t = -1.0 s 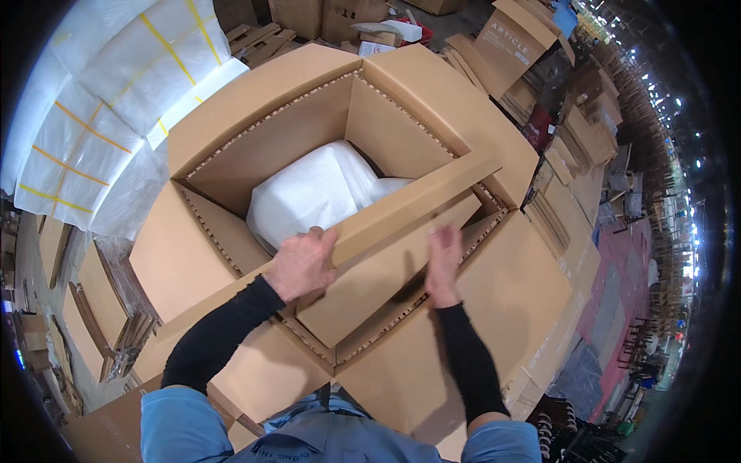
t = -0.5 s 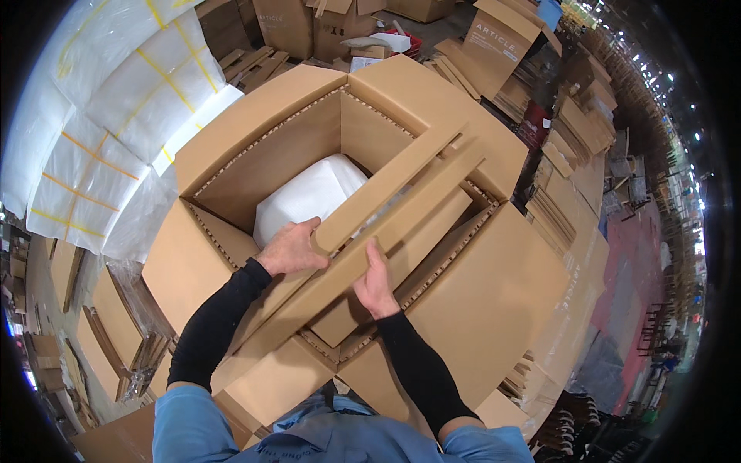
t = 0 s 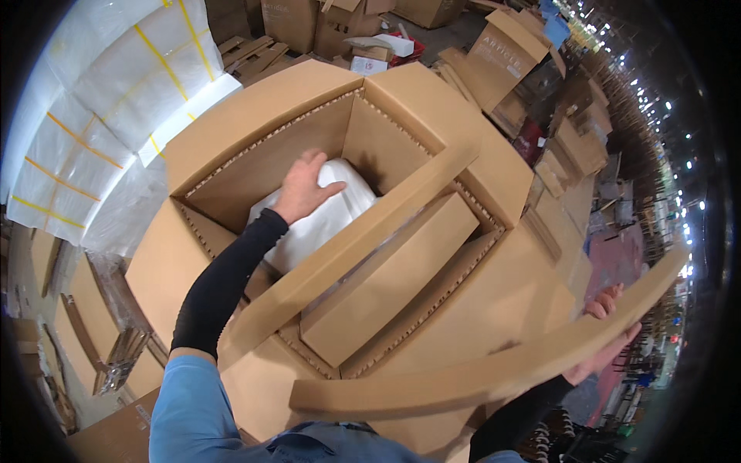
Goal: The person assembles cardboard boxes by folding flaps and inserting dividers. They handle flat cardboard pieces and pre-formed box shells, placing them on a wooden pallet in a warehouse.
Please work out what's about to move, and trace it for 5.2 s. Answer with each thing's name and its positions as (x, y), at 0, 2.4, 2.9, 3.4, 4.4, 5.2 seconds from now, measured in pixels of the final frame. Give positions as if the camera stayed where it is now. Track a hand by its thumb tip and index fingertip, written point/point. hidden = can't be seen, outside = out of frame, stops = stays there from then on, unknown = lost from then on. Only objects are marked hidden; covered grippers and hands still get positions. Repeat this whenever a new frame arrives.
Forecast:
long cardboard corner protector: (527, 366) hidden (365, 50) (367, 62) (371, 85) hidden
long cardboard corner protector: (347, 247) (347, 247) (347, 247) (347, 247) (347, 247) (339, 222)
long cardboard corner protector: (347, 244) (347, 244) (347, 244) (347, 244) (347, 244) (338, 219)
left hand: (348, 185)/(329, 158) (340, 123)/(342, 116) (348, 132)/(349, 120) (394, 133)/(389, 114) (329, 274)/(328, 237) (306, 236)/(307, 209)

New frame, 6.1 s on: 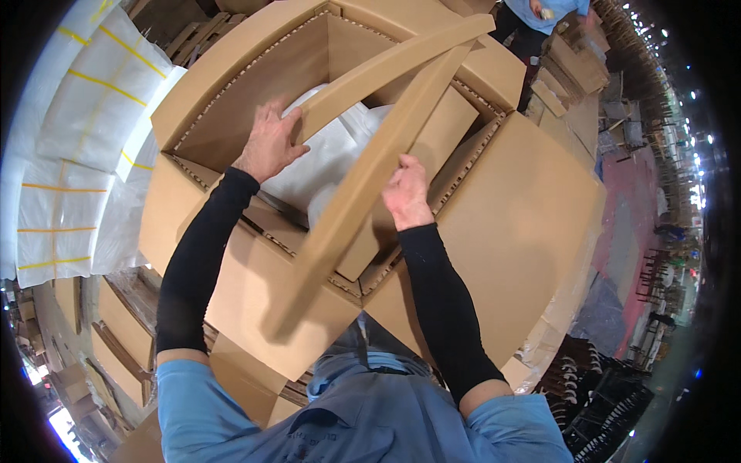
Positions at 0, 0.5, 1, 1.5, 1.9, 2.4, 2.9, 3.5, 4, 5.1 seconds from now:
long cardboard corner protector: (365, 191) (529, 238) (560, 275) (588, 385) (551, 341) (490, 279) (447, 359) (505, 376) (393, 285) hidden
long cardboard corner protector: (376, 72) (273, 153) (273, 153) (273, 153) (273, 153) (273, 153) (273, 153) (273, 153) (273, 153) (336, 118)
left hand: (300, 140)/(293, 114) (379, 287)/(389, 273) (363, 267)/(381, 262) (366, 275)/(380, 265) (366, 272)/(377, 261) (368, 269)/(374, 259) (375, 274)/(381, 262) (392, 335)/(404, 298) (356, 299)/(341, 267) (348, 297)/(340, 292)
right hand: (400, 152)/(391, 143) (502, 115)/(488, 124) (555, 227)/(532, 239) (632, 388)/(609, 334) unknown

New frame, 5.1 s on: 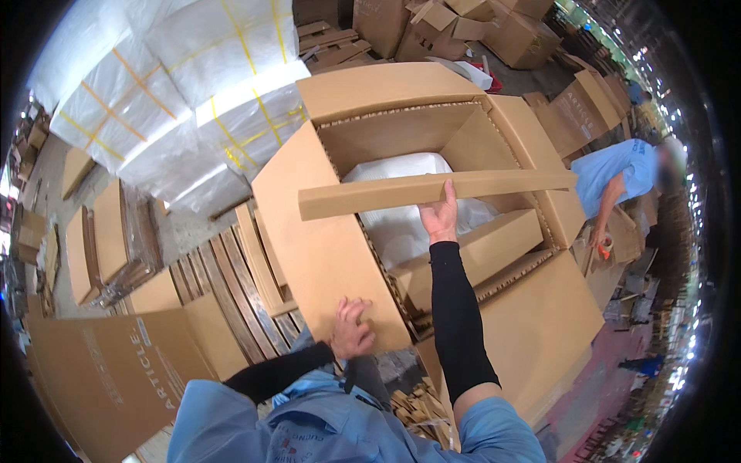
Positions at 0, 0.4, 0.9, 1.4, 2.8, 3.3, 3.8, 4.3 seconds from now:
long cardboard corner protector: (434, 188) (504, 80) (353, 53) (315, 68) (350, 112) (281, 52) (346, 47) hidden
left hand: (371, 335)/(368, 327) (444, 92)/(433, 17) outside outside (438, 56)/(439, 38) (320, 134)/(319, 113) (333, 141)/(316, 115) (300, 300)/(284, 290)
right hand: (449, 180)/(437, 174) (438, 84)/(443, 71) (334, 140)/(346, 119) (324, 153)/(331, 126) (316, 155)/(319, 127) (327, 142)/(340, 122) (314, 77)/(329, 43) (311, 99)/(322, 80)

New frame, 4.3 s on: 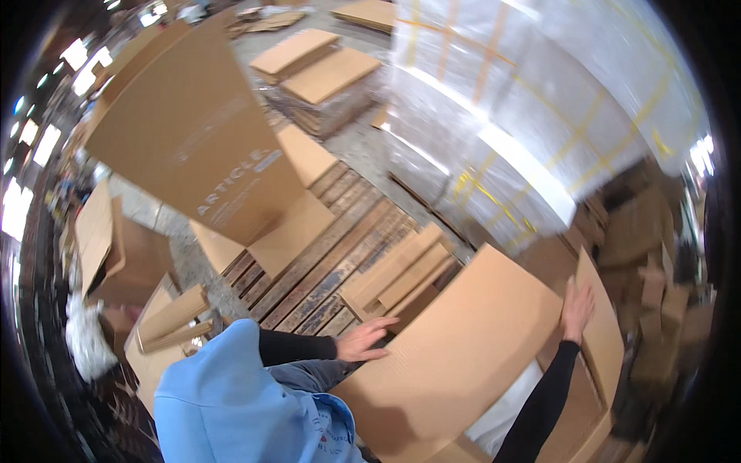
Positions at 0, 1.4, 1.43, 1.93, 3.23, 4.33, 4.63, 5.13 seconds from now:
large ARTICLE carton with wrapped stool: (197, 139) (132, 119) (136, 118) (137, 109) (180, 136) (182, 131) (195, 106) (195, 154)
left hand: (387, 353)/(391, 333) (148, 98)/(152, 97) (157, 98)/(160, 97) (173, 105)/(173, 107) (146, 238)/(143, 240) (201, 175)/(190, 181) (197, 175)/(188, 185) (218, 143)/(214, 159)
right hand: (576, 281)/(593, 278) (172, 61)/(182, 60) (173, 60)/(183, 60) (166, 63)/(178, 67) (196, 102)/(201, 104) (180, 129)/(185, 128) (264, 20)/(257, 18) (265, 129)/(267, 135)

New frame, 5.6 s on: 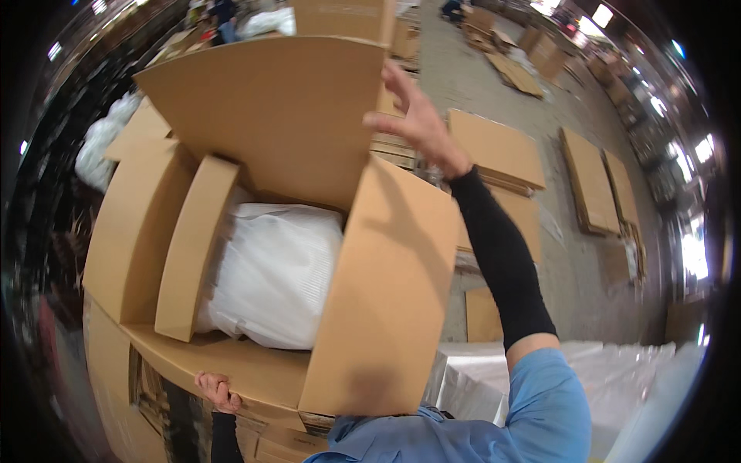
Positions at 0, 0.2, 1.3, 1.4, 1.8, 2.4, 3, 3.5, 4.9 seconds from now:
large ARTICLE carton with wrapped stool: (272, 255) (269, 255) (233, 267) (215, 221) (255, 267) (304, 295) stops
flat honeycomb cardboard sheet: (509, 226) (509, 226) (509, 226) (509, 226) (509, 226) (509, 226) (509, 226) (509, 226) (470, 218)
left hand: (234, 391)/(226, 386) (241, 379)/(234, 382) (359, 319)/(351, 321) (331, 286)/(320, 285) (209, 204)/(191, 210) (180, 216)/(168, 224) (148, 147)/(129, 156) (324, 33)/(312, 27) (430, 145)/(427, 147)
right hand: (361, 137)/(376, 82) (275, 153)/(248, 117) (338, 96)/(303, 93) (349, 44)/(327, 36) (341, 181)/(339, 184) (379, 131)/(379, 130) (442, 120)/(444, 126) (481, 124)/(482, 130) (447, 247)/(445, 261)

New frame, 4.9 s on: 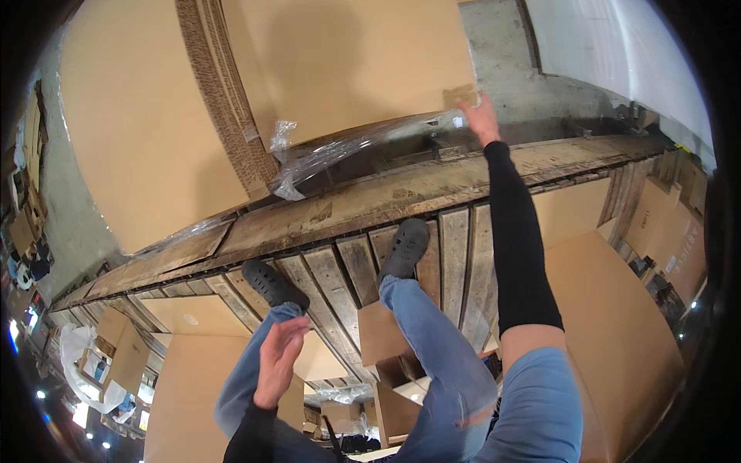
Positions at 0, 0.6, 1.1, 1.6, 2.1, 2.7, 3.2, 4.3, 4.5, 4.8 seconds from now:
flat honeycomb cardboard sheet: (353, 58) (362, 51) (377, 36) outside (181, 21) (118, 147) (25, 240) hidden hidden hidden
flat honeycomb cardboard sheet: hidden hidden (520, 50) outside outside hidden hidden (543, 439) (541, 456) outside
left hand: (293, 335)/(297, 325) (305, 316)/(307, 305) (324, 309)/(323, 298) (408, 81)/(303, 18) (180, 155)/(150, 82) unknown
right hand: (450, 102)/(471, 93) (470, 98)/(474, 98) (496, 136)/(513, 110) (399, 214)/(435, 161) (253, 262)/(240, 191) unknown

